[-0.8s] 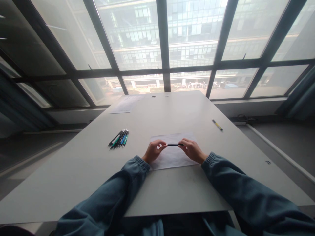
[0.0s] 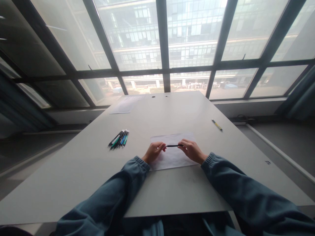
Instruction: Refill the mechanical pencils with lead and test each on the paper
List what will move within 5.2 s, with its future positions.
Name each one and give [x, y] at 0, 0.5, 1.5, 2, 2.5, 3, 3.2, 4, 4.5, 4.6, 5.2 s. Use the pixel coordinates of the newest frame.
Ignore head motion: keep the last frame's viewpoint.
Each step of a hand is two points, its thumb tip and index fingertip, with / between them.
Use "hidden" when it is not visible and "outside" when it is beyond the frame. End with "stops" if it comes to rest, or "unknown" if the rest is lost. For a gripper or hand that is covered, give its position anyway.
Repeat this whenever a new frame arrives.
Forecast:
black mechanical pencil: [176, 146] [176, 146] [176, 147] [176, 145] [175, 143] [178, 145] [182, 140] [192, 143] stops
left hand: [165, 144]/[165, 151] [167, 146]/[166, 152] [168, 148]/[168, 150] [167, 146]/[167, 148] [166, 144]/[165, 146] [168, 148]/[168, 152] [166, 146]/[167, 151] [163, 145]/[166, 152] [164, 145]/[166, 152] [164, 145]/[166, 152] [164, 146]/[166, 142]
right hand: [179, 147]/[178, 147] [178, 147]/[178, 147] [178, 148]/[178, 148] [178, 147]/[178, 145] [179, 144]/[179, 142] [180, 143]/[177, 144] [187, 137]/[182, 139] [197, 130]/[197, 139] [199, 130]/[199, 140] [199, 130]/[198, 141] [194, 132]/[190, 132]

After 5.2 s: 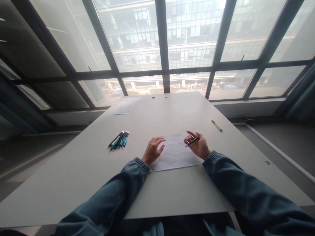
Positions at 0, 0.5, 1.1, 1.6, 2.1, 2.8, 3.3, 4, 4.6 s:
black mechanical pencil: [192, 142] [188, 137] [189, 140] [187, 140] [188, 139] [187, 139] [187, 138] [186, 140] [181, 140]
left hand: [165, 145]/[166, 141] [165, 149]/[167, 144] [171, 157]/[171, 145] [171, 157]/[172, 145] [172, 158]/[173, 145] [173, 159]/[174, 146] [173, 158]/[173, 146] [172, 156]/[173, 146] [174, 142]/[174, 139]
right hand: [195, 132]/[190, 131] [190, 133]/[184, 136] [179, 142]/[182, 143] [180, 142]/[182, 144] [180, 142]/[183, 144] [180, 140]/[183, 143] [181, 139]/[183, 142] [182, 137]/[181, 139] [181, 140]/[178, 139]

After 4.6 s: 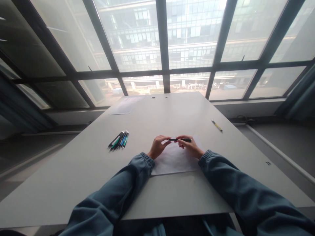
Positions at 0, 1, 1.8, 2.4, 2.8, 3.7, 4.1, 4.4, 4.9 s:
black mechanical pencil: [179, 140] [176, 135] [176, 135] [175, 138] [193, 124] [215, 127] stops
left hand: [172, 142]/[172, 139] [169, 139]/[169, 138] [168, 139]/[168, 138] [166, 138]/[167, 137] [163, 136]/[163, 132] [162, 136]/[162, 131] [162, 137]/[162, 131] stops
right hand: [178, 140]/[176, 139] [186, 133]/[184, 127] [184, 134]/[183, 131] [183, 139]/[181, 139] [200, 128]/[198, 128] [216, 131]/[219, 132] [217, 130]/[223, 128] [217, 130]/[221, 130] [216, 131]/[221, 129]

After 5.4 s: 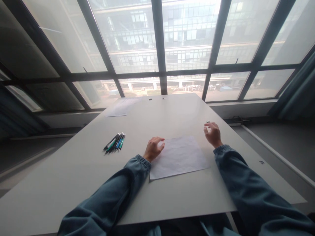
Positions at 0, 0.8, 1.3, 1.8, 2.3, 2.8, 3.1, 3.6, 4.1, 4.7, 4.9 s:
green and black mechanical pencil: hidden hidden hidden hidden hidden hidden [131, 137] [157, 139] [167, 140] stops
left hand: [164, 143]/[165, 141] [169, 151]/[169, 144] [168, 149]/[170, 144] [152, 139]/[154, 137] [123, 142]/[122, 143] [126, 143]/[123, 144] [130, 141]/[128, 142] [159, 141]/[159, 142] [159, 141]/[158, 138] stops
right hand: [205, 127]/[204, 126] [179, 151]/[175, 143] [179, 151]/[175, 143] [180, 151]/[176, 144] [175, 148]/[171, 141] [177, 145]/[173, 144] [176, 149]/[172, 149] [163, 147]/[160, 147] [173, 141]/[171, 141] [178, 139]/[178, 139] [178, 139]/[178, 137]

